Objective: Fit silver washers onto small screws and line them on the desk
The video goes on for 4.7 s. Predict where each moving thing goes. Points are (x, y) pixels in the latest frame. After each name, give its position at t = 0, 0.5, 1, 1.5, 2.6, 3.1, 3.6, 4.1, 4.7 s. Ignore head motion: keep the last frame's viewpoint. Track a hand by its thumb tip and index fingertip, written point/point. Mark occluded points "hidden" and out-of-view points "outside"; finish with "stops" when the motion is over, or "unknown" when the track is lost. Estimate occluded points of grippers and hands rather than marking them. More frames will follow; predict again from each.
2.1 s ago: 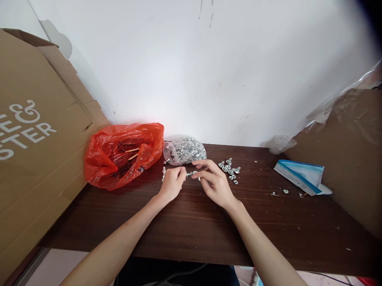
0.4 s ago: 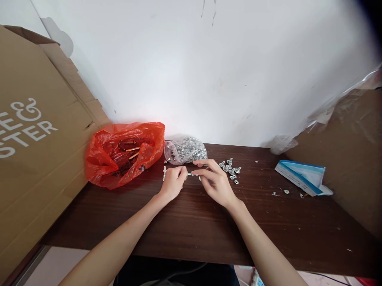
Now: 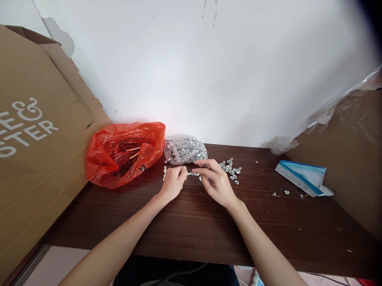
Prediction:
right hand: (204, 175)/(191, 173) (204, 176)/(191, 175) (205, 177)/(191, 178) (194, 171)/(193, 185) (193, 173)/(190, 168) (194, 175)/(191, 172) stops

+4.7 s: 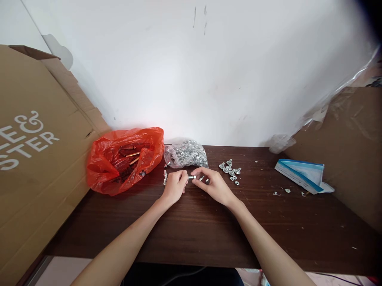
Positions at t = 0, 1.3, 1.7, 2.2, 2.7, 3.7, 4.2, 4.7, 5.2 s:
left hand: (187, 170)/(186, 184) (187, 171)/(186, 184) (187, 171)/(186, 184) (187, 171)/(187, 184) (187, 172)/(187, 184) (187, 171)/(186, 183) (188, 170)/(187, 181) (190, 171)/(189, 179) (197, 179)/(196, 170)

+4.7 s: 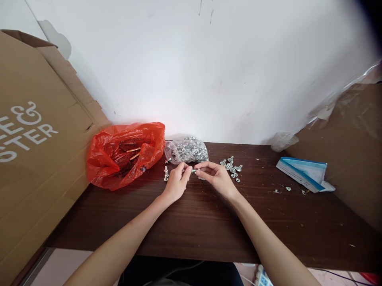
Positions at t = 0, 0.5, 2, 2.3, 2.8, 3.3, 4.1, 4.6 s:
left hand: (191, 167)/(189, 175) (197, 175)/(197, 166) (191, 178)/(192, 179) stops
right hand: (196, 172)/(195, 168) (197, 173)/(195, 172) (193, 177)/(191, 177) (194, 175)/(194, 173) (193, 175)/(191, 176) stops

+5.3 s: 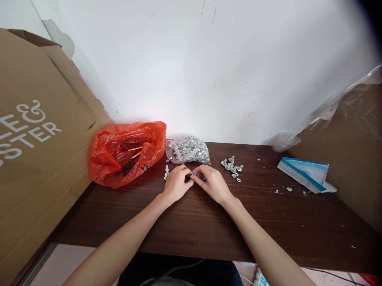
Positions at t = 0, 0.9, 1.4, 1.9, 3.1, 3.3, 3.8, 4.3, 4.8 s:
flat silver washer: (204, 177) (204, 177) (204, 177) (200, 177) (198, 176) (196, 175) hidden hidden hidden
right hand: (193, 176)/(194, 175) (199, 167)/(199, 180) (200, 165)/(199, 177) (199, 167)/(199, 181) (198, 168)/(200, 180) (198, 170)/(199, 181) (194, 174)/(191, 177) (194, 174)/(199, 184) (194, 173)/(192, 177)

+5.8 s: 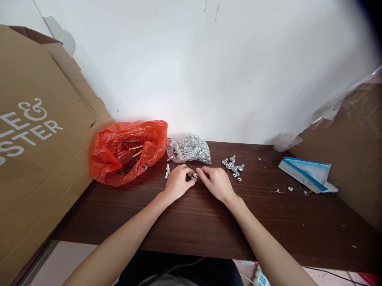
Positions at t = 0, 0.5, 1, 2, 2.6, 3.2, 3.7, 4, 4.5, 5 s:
small silver screw: (195, 176) (194, 177) (193, 177) (194, 175) (195, 172) (197, 170) stops
flat silver washer: (195, 175) hidden hidden (194, 175) (195, 172) (197, 170) stops
left hand: (195, 178)/(195, 178) (194, 177)/(194, 179) (195, 177)/(194, 178) (195, 179)/(195, 177) (193, 176)/(196, 168) (196, 171)/(195, 167) stops
right hand: (198, 170)/(201, 180) (195, 172)/(193, 177) (195, 173)/(199, 184) (199, 171)/(196, 173) (199, 173)/(196, 171) (199, 170)/(198, 169) (199, 172)/(199, 166) (199, 170)/(199, 169) (201, 168)/(202, 177) (200, 171)/(201, 176)

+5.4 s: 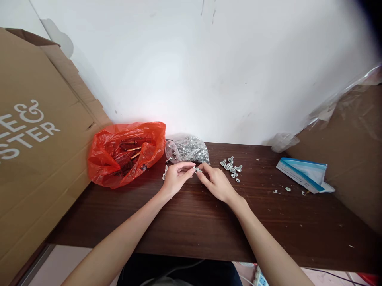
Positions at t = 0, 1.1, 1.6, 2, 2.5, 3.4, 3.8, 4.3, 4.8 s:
left hand: (197, 171)/(196, 166) (190, 162)/(197, 165) (191, 164)/(197, 163) (193, 169)/(200, 166) stops

